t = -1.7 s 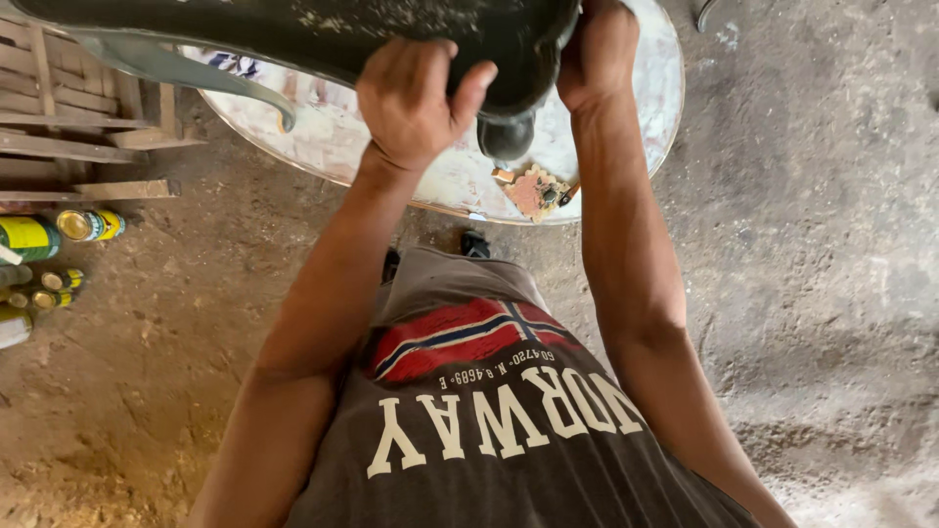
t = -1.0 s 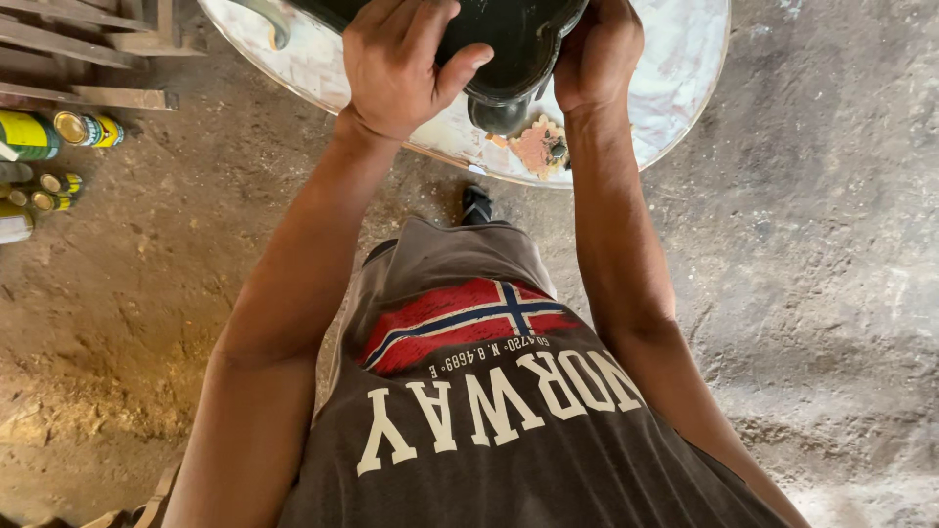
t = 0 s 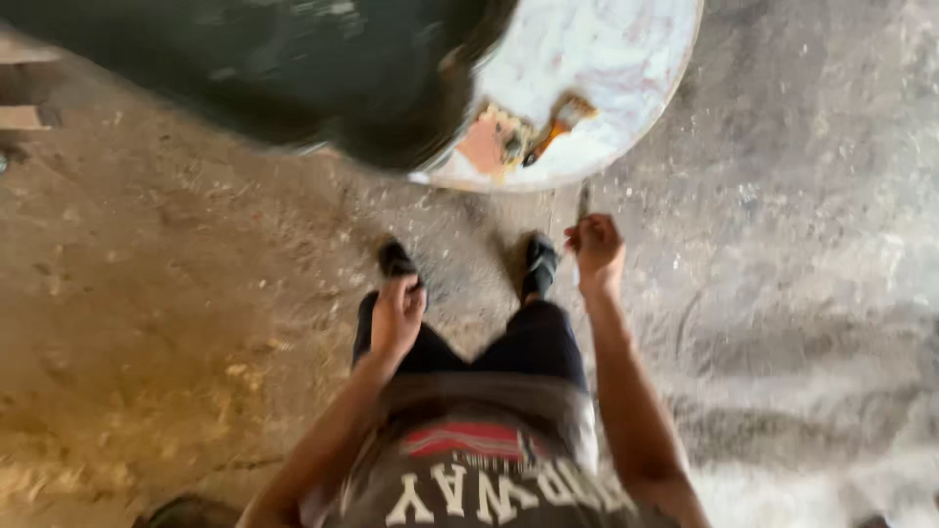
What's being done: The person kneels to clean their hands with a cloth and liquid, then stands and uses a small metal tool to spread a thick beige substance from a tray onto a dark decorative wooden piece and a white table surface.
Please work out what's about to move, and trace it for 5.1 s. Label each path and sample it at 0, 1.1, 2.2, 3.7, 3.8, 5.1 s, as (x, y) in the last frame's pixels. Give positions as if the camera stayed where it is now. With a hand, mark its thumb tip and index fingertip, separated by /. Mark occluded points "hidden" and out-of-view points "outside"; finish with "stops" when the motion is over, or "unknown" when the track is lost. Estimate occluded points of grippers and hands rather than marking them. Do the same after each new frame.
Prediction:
small metal spatula: (584, 205) hidden (544, 148) (448, 145) (450, 143) hidden
left hand: (422, 293)/(414, 280) (506, 173)/(472, 161) (500, 168)/(492, 165) (463, 161)/(433, 157) (462, 160)/(432, 156) (470, 177)/(453, 167)
right hand: (585, 218)/(580, 217) (553, 123)/(577, 104) (561, 154)/(554, 147) (466, 148)/(463, 147) (464, 146)/(462, 144) (492, 89)/(492, 97)

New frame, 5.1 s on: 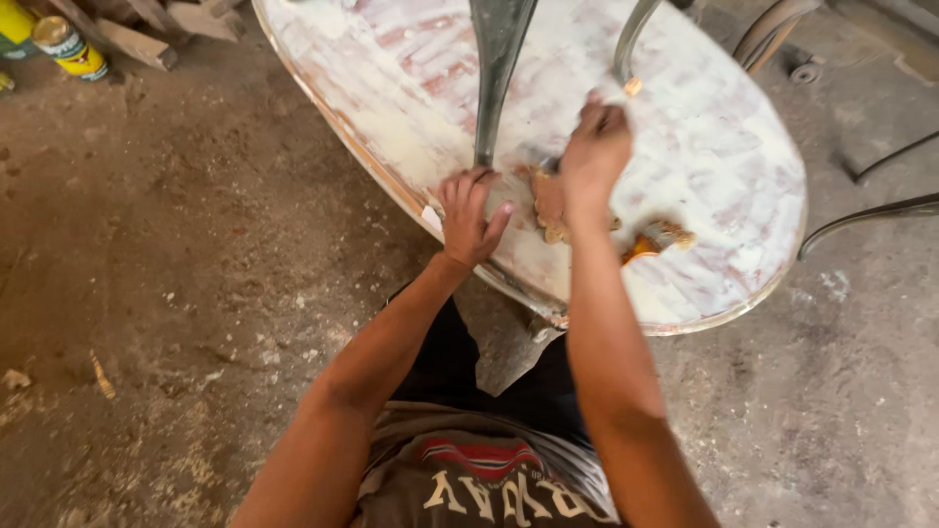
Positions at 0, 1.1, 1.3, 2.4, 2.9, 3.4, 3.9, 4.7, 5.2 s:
small metal spatula: hidden (605, 7) outside hidden outside outside outside (589, 56) (602, 251)
left hand: (509, 208)/(498, 177) (515, 190)/(486, 153) (512, 191)/(492, 155) (521, 197)/(495, 157) (521, 197)/(496, 157) (522, 196)/(496, 155) (521, 198)/(495, 157) (531, 209)/(514, 162) (552, 261)/(550, 191)
right hand: (597, 95)/(587, 121) (627, 51)/(623, 11) outside outside outside outside outside (621, 83)/(607, 57) (623, 276)/(616, 257)

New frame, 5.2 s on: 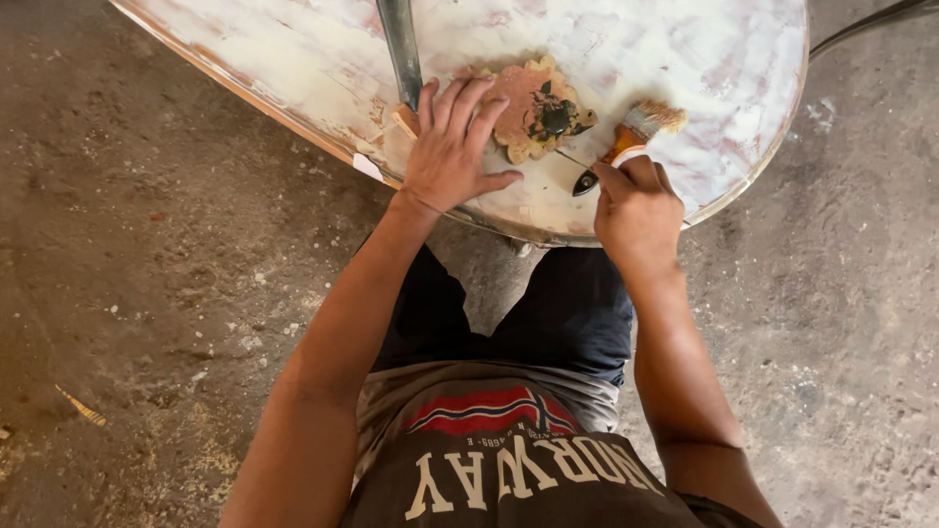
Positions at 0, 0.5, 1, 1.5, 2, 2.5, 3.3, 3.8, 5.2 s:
small metal spatula: (578, 161) (576, 147) outside outside outside outside outside outside outside
left hand: (521, 182)/(502, 98) (517, 169)/(489, 94) (475, 119)/(440, 77) (465, 118)/(425, 72) (463, 114)/(428, 77) stops
right hand: (608, 187)/(596, 166) (596, 172)/(585, 151) (543, 33)/outside outside outside outside outside outside outside

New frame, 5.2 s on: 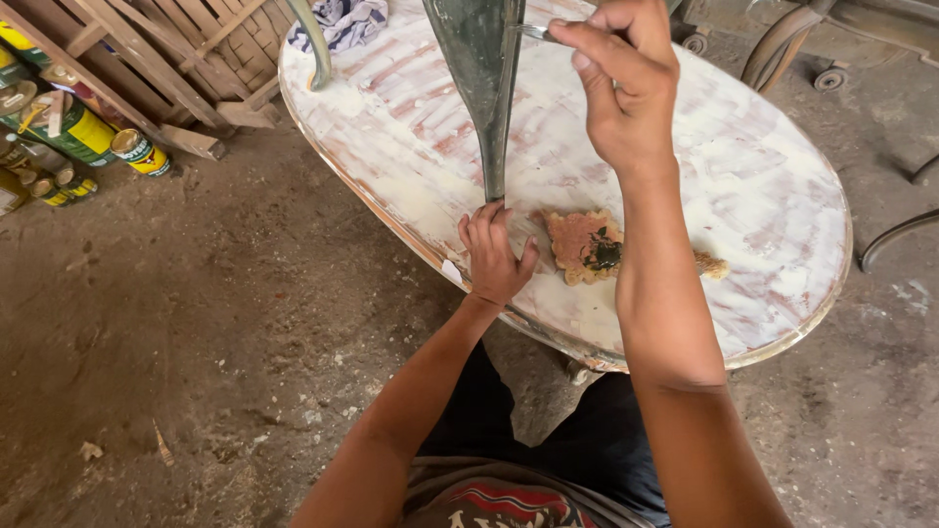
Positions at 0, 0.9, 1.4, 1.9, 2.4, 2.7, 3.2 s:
small metal spatula: (537, 32) (528, 68) (514, 86) (524, 94) (543, 81) (523, 86) (524, 87)
right hand: (575, 54)/(562, 34) (546, 101)/(545, 69) (514, 115)/(523, 84) (535, 105)/(536, 106) (568, 101)/(564, 85) (537, 98)/(534, 75) (528, 89)/(540, 97)

